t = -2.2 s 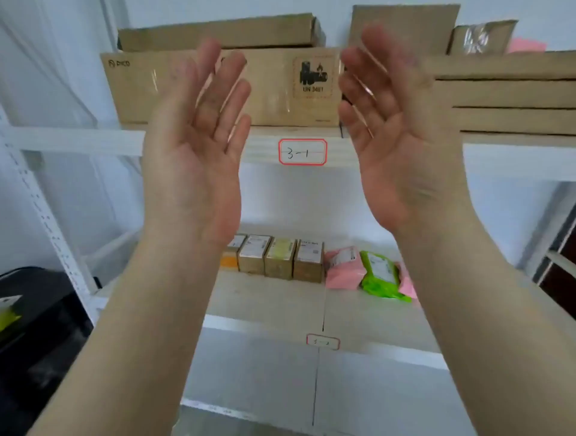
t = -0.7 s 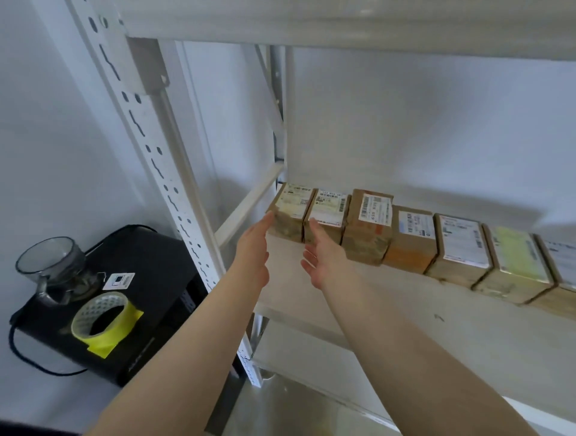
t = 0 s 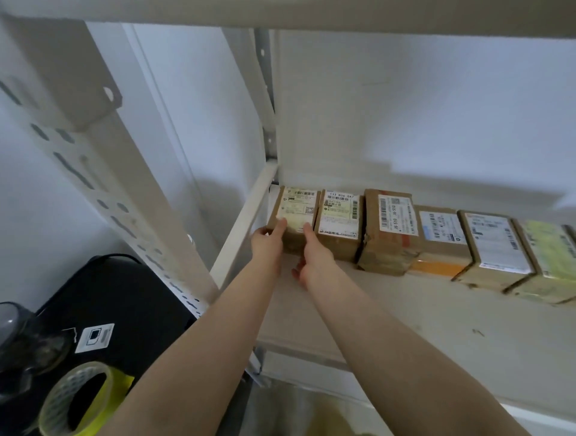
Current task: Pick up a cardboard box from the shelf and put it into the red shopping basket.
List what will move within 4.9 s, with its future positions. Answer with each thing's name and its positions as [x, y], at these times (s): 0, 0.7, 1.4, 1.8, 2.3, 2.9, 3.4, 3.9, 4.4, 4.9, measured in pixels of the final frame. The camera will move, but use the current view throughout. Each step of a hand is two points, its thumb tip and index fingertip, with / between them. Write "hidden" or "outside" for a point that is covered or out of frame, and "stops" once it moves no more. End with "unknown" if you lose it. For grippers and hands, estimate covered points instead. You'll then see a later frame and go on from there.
cardboard box with yellowish taped label: [295, 216] [294, 226] [308, 223] [307, 222] [287, 210] [291, 218] stops
left hand: [284, 218]/[277, 227] [285, 252]/[273, 246] [296, 259]/[289, 237] [295, 258]/[290, 234] [275, 234]/[274, 226] [288, 231]/[287, 238] [289, 228]/[285, 240] [288, 224]/[282, 240] [322, 236]/[314, 253] [339, 220]/[325, 247]
right hand: [300, 219]/[298, 240] [305, 249]/[304, 256] [323, 258]/[319, 246] [320, 257]/[317, 247] [294, 231]/[293, 241] [294, 223]/[295, 242] [300, 225]/[303, 247] [305, 224]/[306, 245] [341, 224]/[335, 251] [340, 229]/[335, 251]

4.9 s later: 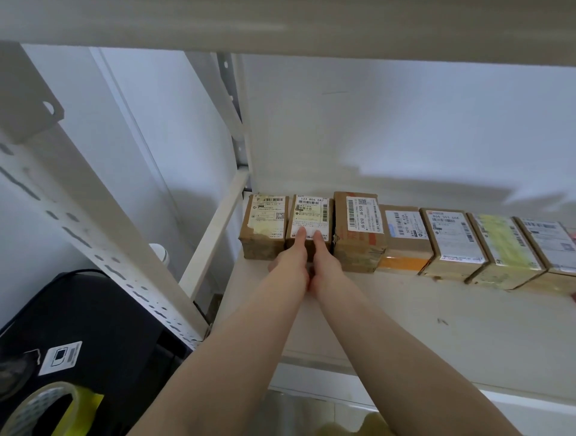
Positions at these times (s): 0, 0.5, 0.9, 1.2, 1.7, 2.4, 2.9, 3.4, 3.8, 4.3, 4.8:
cardboard box labeled 133 R06 0A7: [310, 224] [309, 230] [309, 239] [310, 243] [306, 239] [307, 233] [309, 229] stops
left hand: [308, 224]/[298, 251] [307, 246]/[289, 261] [298, 265]/[288, 264] [298, 267]/[290, 267] [293, 268]/[281, 269] [296, 264]/[291, 252] [295, 256]/[290, 244] [298, 245]/[295, 247] [301, 237]/[297, 246] [299, 237]/[293, 251] [280, 221]/[285, 245]
right hand: [310, 232]/[306, 254] [307, 254]/[305, 263] [313, 260]/[317, 262] [316, 266]/[323, 274] [314, 260]/[324, 261] [313, 253]/[323, 252] [314, 251]/[318, 252] [312, 239]/[311, 248] [307, 237]/[308, 247] [302, 238]/[305, 253] [307, 235]/[307, 256]

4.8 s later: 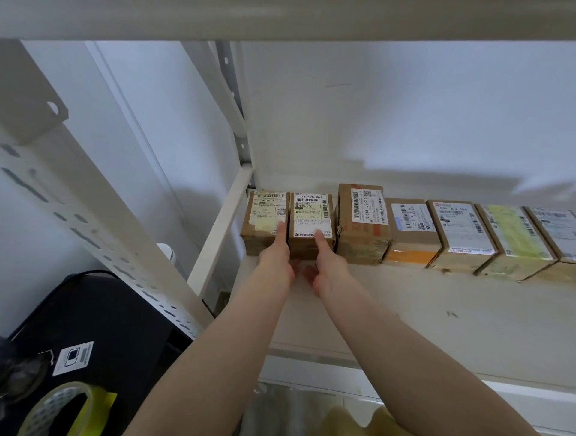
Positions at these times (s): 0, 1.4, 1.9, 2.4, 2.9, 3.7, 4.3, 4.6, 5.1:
cardboard box with red tape labeled J6-S10: [364, 222] [360, 223] [362, 219] [365, 223] [373, 242] [402, 276] [413, 374] outside outside
left hand: [285, 217]/[290, 240] [346, 229]/[333, 258] [372, 212]/[343, 249] [364, 248]/[338, 256] [366, 268]/[343, 273] [361, 279]/[354, 252] [365, 379]/[367, 333] outside/[531, 394] outside
right hand: [313, 230]/[313, 251] [371, 219]/[368, 255] [376, 224]/[377, 255] [379, 246]/[383, 258] [386, 266]/[389, 279] [461, 279]/[435, 240] [486, 399]/[464, 333] outside unknown

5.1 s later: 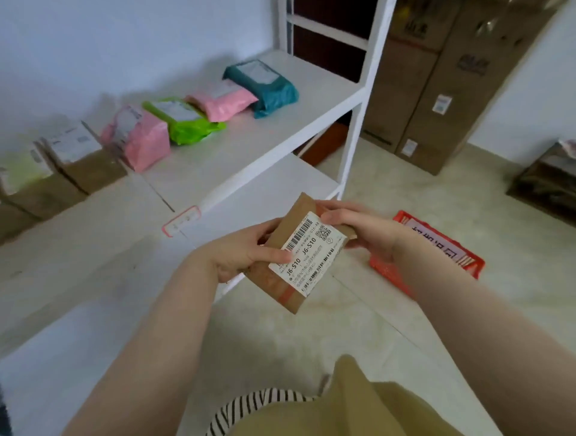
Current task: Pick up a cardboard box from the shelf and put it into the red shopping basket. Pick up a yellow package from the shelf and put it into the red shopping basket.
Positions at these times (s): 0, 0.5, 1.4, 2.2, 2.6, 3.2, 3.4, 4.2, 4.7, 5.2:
cardboard box with red tape labeled J6-S10: [300, 253] [405, 193] [448, 201] [405, 242] [405, 243] [410, 237] [410, 237] hidden hidden hidden
left hand: [295, 262]/[302, 229] [404, 191]/[397, 187] [440, 209]/[435, 210] [399, 247]/[394, 246] [399, 246]/[394, 246] [404, 239]/[396, 243] [414, 226]/[413, 232] [304, 171]/[306, 168] [13, 253]/[29, 251] outside
right hand: [319, 219]/[308, 205] [403, 197]/[399, 201] [444, 201]/[439, 211] [402, 247]/[404, 249] [403, 247]/[405, 250] [410, 246]/[410, 254] [420, 234]/[416, 237] [320, 155]/[312, 159] [63, 218]/[61, 231] outside

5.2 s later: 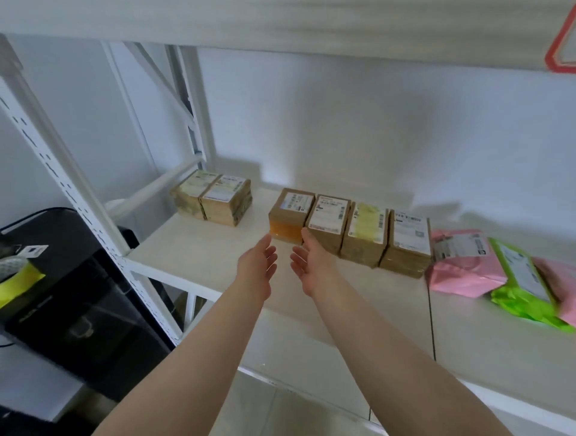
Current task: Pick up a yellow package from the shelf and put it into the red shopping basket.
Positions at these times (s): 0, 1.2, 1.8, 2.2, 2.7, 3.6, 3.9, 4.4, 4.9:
cardboard box with yellowish taped label: [193, 193] [193, 193] [193, 193] [193, 193] [193, 193] [193, 193] [193, 193] [196, 188] [205, 191]
cardboard box with orange tape and blue-white label: [291, 214] [278, 204] [268, 192] [265, 188] [259, 192] [268, 188] [259, 192] [259, 200] [264, 207]
left hand: [272, 236]/[275, 243] [260, 209]/[266, 204] [251, 198]/[254, 187] [242, 188]/[252, 177] [233, 171]/[248, 166] [250, 192]/[252, 195] [236, 189]/[235, 197] [198, 178]/[165, 191] [199, 187]/[188, 194]
right hand: [299, 229]/[297, 243] [271, 212]/[288, 228] [263, 206]/[268, 211] [274, 181]/[292, 193] [266, 184]/[275, 195] [255, 187]/[276, 203] [253, 188]/[272, 200] [261, 189]/[275, 206] [265, 199]/[275, 207]

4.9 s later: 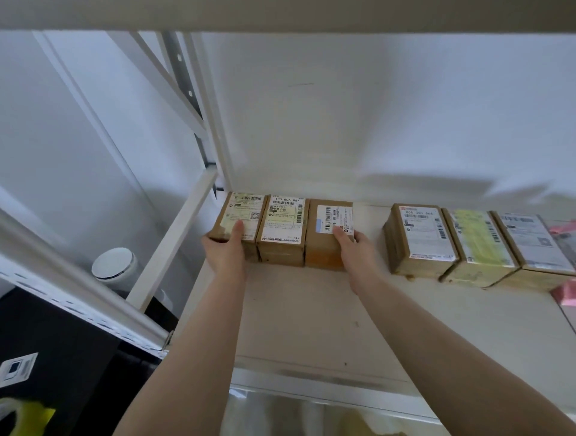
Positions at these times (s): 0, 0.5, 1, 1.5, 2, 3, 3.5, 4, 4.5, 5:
cardboard box labeled 866 303 666: [420, 239] [420, 239] [420, 239] [420, 239] [427, 238] [445, 229] [437, 230] [403, 235] [382, 234] [382, 233]
left hand: [240, 222]/[223, 232] [244, 220]/[226, 233] [243, 214]/[193, 229] [430, 230]/[396, 217] [433, 248]/[419, 241] [447, 249]/[415, 224] [442, 255]/[405, 226] [394, 249]/[386, 263] [380, 244]/[375, 258] [383, 242]/[385, 262]
right hand: [336, 225]/[342, 229] [342, 219]/[355, 223] [358, 226]/[376, 240] [441, 257]/[430, 276] [433, 249]/[417, 265] [485, 262]/[449, 250] [477, 264]/[444, 249] [425, 240]/[415, 250] [404, 236]/[396, 246] [406, 234]/[397, 245]

